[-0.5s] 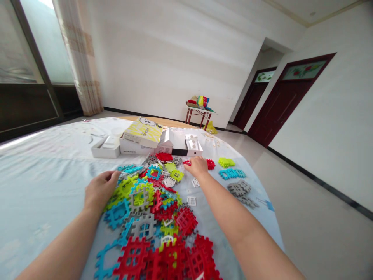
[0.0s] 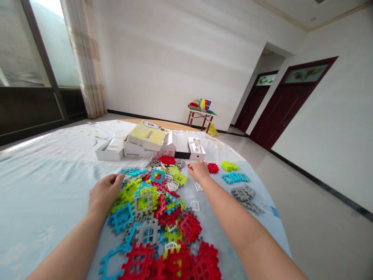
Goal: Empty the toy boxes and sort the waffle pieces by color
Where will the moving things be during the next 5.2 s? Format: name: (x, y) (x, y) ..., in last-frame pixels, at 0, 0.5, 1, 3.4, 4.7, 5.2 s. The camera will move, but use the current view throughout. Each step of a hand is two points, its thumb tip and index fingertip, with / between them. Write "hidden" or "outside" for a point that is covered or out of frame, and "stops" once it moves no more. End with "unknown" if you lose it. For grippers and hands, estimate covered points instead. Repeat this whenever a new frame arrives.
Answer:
small lime green waffle piece: (174, 170) hidden hidden (232, 165) hidden hidden
small lime green waffle piece: (180, 179) (180, 179) (180, 179) (180, 179) (218, 161) (237, 162)
white window insert: hidden (166, 167) (173, 166) (199, 185) stops
right hand: (190, 168)/(189, 168) (170, 165)/(167, 165) (180, 165)/(174, 163) (238, 159)/(235, 157) (225, 162)/(223, 160) (243, 164)/(241, 163)

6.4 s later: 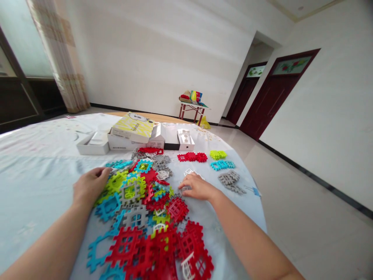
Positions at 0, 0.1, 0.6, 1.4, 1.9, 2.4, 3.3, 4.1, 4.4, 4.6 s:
white square window piece: (184, 191) (187, 181) hidden hidden hidden hidden hidden hidden hidden hidden
white window insert: (164, 174) (164, 174) (163, 176) (197, 168) hidden hidden hidden hidden hidden hidden
white window insert: (160, 177) (160, 177) (160, 177) (160, 177) (161, 177) (164, 172) (163, 176) (197, 167) hidden hidden
right hand: (183, 195)/(179, 191) (187, 187)/(183, 183) (166, 179)/(159, 174) (196, 164)/(193, 161) (166, 180)/(163, 174) (169, 177)/(165, 176) (170, 181)/(163, 176) (195, 165)/(190, 163) (169, 182)/(162, 178) (166, 183)/(159, 179)

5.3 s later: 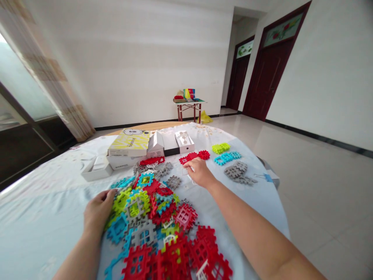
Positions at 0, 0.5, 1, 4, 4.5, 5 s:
small gray waffle piece: (174, 182) (174, 182) (174, 180) (225, 170) stops
right hand: (188, 168)/(183, 168) (188, 175)/(184, 173) (176, 177)/(174, 178) (224, 174)/(220, 171) (183, 188)/(177, 186) (177, 186)/(171, 184)

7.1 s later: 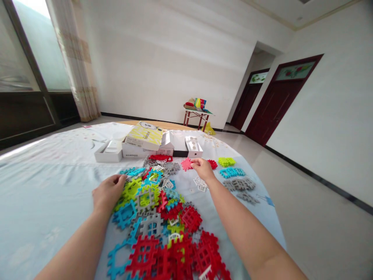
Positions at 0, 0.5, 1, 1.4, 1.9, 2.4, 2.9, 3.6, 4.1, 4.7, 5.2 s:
small gray waffle piece: (170, 187) (170, 187) (170, 187) (170, 187) (170, 187) (172, 188) (170, 184) (175, 181) (227, 182) stops
right hand: (192, 165)/(191, 162) (197, 161)/(197, 161) (180, 177)/(177, 174) (169, 179)/(164, 176) (182, 181)/(177, 179) (173, 190)/(175, 183) (169, 188)/(174, 182) (177, 186)/(178, 177) (224, 182)/(227, 180) (228, 185)/(230, 181) (227, 185)/(227, 183)

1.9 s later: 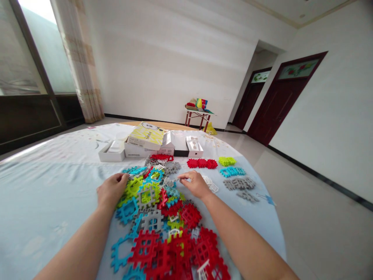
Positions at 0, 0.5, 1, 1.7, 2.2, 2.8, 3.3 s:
small gray waffle piece: (171, 187) (173, 187) (171, 183) (176, 179) (227, 181) stops
right hand: (182, 180)/(177, 178) (174, 188)/(175, 181) (169, 186)/(175, 180) (177, 184)/(178, 176) (223, 181)/(227, 179) (228, 183)/(230, 180) (227, 183)/(227, 182)

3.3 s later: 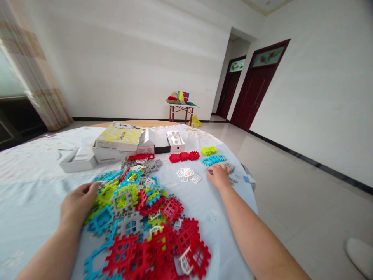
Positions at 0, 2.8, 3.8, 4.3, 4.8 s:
small blue waffle piece: (153, 194) (223, 156) hidden (216, 157) (215, 159)
right hand: (209, 172)/(209, 171) (226, 155)/(225, 155) unknown

